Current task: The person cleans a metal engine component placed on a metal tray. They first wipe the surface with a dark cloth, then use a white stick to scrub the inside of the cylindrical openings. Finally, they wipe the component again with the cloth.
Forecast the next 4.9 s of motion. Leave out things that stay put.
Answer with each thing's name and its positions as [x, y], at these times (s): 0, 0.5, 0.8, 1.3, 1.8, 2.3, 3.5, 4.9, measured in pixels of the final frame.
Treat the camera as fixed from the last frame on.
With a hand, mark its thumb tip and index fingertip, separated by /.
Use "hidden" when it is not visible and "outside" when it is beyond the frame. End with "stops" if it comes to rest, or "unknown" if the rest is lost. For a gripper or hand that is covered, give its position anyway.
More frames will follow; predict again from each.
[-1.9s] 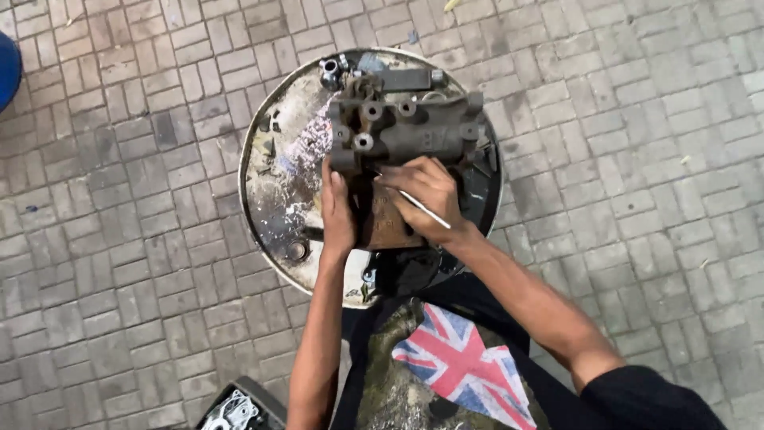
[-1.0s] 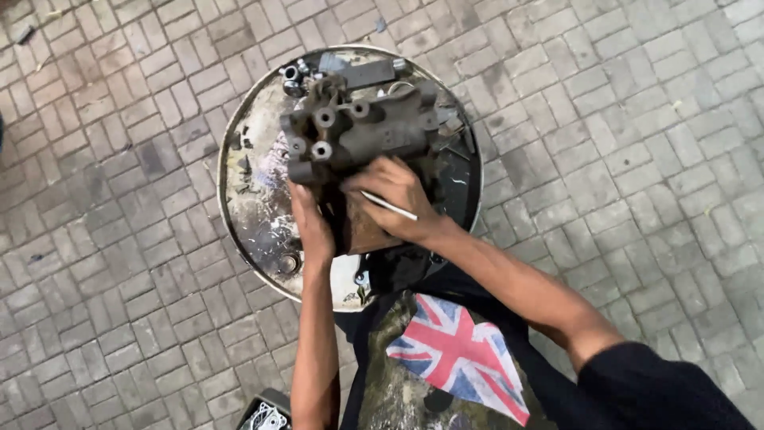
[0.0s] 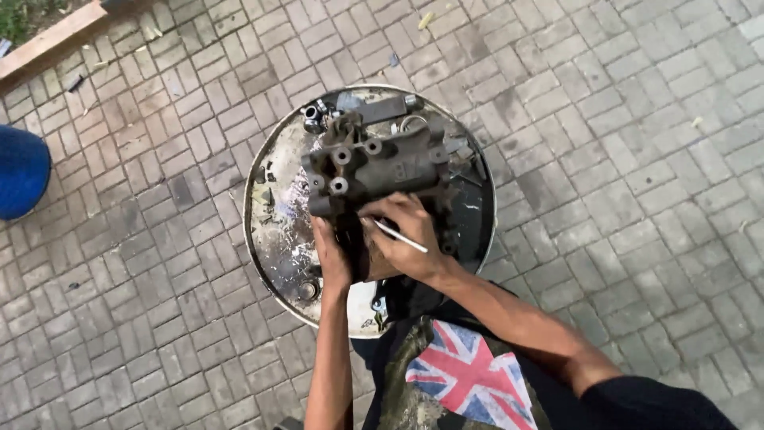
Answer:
thin white stick tool: [398, 235] [396, 242] [394, 242] [495, 204] [515, 215] [504, 215] [524, 205] hidden
dark cloth: [412, 296] [412, 296] [412, 296] [412, 296] [412, 296] [412, 296] [412, 296] [422, 311]
left hand: [321, 215]/[312, 195] [319, 219]/[312, 196] [318, 218]/[311, 197] [318, 219]/[312, 201] [306, 244]/[315, 214] [371, 277]/[340, 247] [286, 316]/[324, 314] [405, 325]/[369, 300]
right hand: [364, 216]/[361, 213] [364, 226]/[362, 225] [361, 221]/[361, 221] [462, 177]/[454, 174] [505, 192]/[495, 193] [494, 195]/[483, 200] [517, 185]/[507, 188] [436, 318]/[438, 314]

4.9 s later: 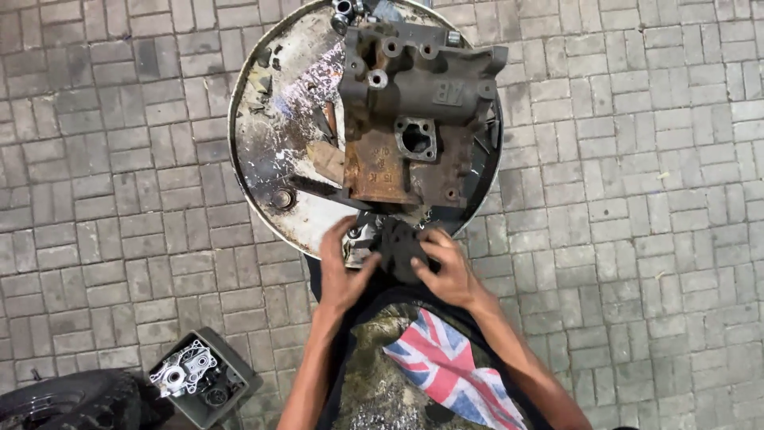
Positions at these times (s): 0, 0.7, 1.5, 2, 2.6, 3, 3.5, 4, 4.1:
dark cloth: [401, 248] [418, 285] [436, 215] [375, 173] [378, 213] [375, 208] [380, 204] [412, 210] [414, 207]
left hand: [381, 256]/[354, 221] [376, 255]/[374, 255] [436, 271]/[431, 247] [313, 181]/[311, 144] [334, 130]/[339, 69] [339, 128]/[338, 67] [338, 126]/[336, 68] [330, 127]/[332, 70] [328, 131]/[330, 76]
right hand: [411, 259]/[414, 256] [434, 298]/[427, 287] [426, 217]/[412, 211] [369, 145]/[368, 116] [351, 155]/[346, 131] [356, 156]/[355, 140] [362, 151]/[359, 154] [384, 149]/[384, 158] [391, 144]/[388, 163]

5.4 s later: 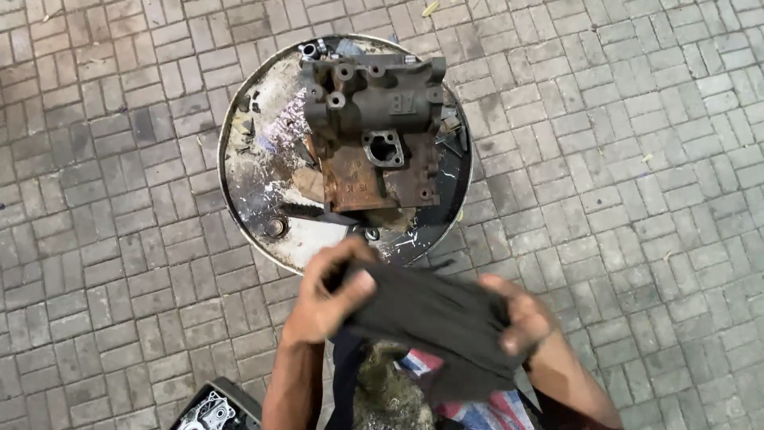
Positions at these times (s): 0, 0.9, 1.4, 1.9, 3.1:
dark cloth: [432, 322] [374, 128] [417, 159] [412, 135] [408, 159]
left hand: [370, 277]/[374, 276] [362, 228]/[342, 201] [372, 186]/[329, 171] stops
right hand: [506, 350]/[488, 285] [378, 106]/[376, 119] [379, 122]/[367, 129] [395, 99]/[394, 97] [395, 138]/[400, 140]

